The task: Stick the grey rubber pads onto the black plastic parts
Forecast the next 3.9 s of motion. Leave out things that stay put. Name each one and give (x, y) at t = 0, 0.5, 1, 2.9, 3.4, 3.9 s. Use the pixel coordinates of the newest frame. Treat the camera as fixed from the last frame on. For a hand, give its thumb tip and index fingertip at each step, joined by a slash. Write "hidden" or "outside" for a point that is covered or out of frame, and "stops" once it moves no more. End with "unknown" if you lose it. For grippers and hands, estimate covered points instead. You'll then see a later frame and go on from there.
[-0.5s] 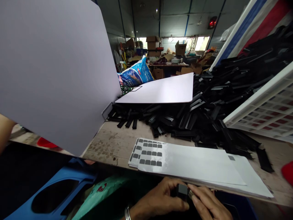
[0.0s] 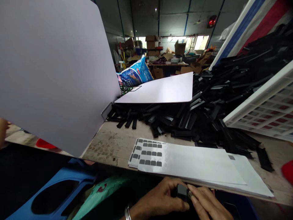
black plastic part: hidden hidden hidden (154, 136) (152, 139) (188, 193)
grey rubber pad: (159, 163) (159, 163) (159, 163) hidden hidden (189, 186)
small metal blade: hidden hidden (189, 171) hidden hidden (196, 191)
left hand: (189, 211)/(185, 204) (185, 215)/(180, 207) (156, 169)/(158, 175) (156, 135)/(156, 136) (150, 123)/(157, 133) (190, 208)/(190, 192)

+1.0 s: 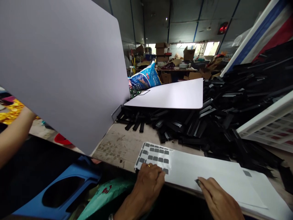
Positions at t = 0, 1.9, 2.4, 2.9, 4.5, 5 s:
black plastic part: hidden (161, 141) (161, 143) (198, 206) hidden (141, 164)
grey rubber pad: (166, 171) hidden hidden (199, 199) hidden hidden
small metal blade: (198, 182) hidden hidden (206, 205) hidden (183, 169)
left hand: (163, 175)/(165, 182) (163, 140)/(163, 141) (160, 128)/(166, 138) outside/(201, 205) (197, 205)/(193, 216) (165, 175)/(166, 171)

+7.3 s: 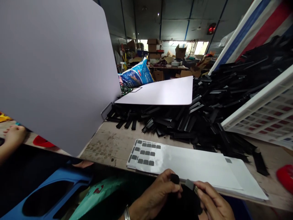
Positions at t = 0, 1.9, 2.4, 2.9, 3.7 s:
black plastic part: (175, 181) (177, 199) (173, 199) hidden hidden
left hand: (180, 191)/(177, 182) (186, 209)/(186, 205) (182, 211)/(182, 202) (148, 197)/(148, 205) (150, 202)/(155, 168)

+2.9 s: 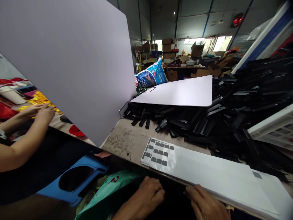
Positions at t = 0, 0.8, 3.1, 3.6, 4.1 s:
grey rubber pad: (164, 163) hidden (197, 195) (196, 196) hidden
small metal blade: (186, 193) hidden hidden hidden (192, 186)
left hand: (161, 193)/(160, 201) (162, 199)/(167, 168) (204, 219)/(200, 208) (204, 219)/(201, 211) (151, 202)/(149, 207)
right hand: (195, 195)/(186, 187) (172, 165)/(169, 167) unknown

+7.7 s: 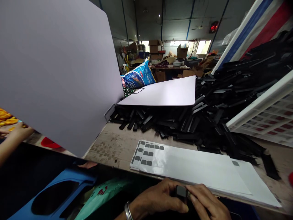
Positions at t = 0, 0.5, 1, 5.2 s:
left hand: (188, 215)/(186, 207) outside/(190, 212) (144, 207)/(139, 219) (140, 199)/(139, 210)

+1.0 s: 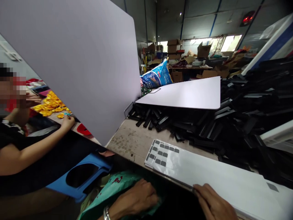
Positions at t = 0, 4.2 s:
left hand: (157, 203)/(151, 213) (153, 194)/(152, 205)

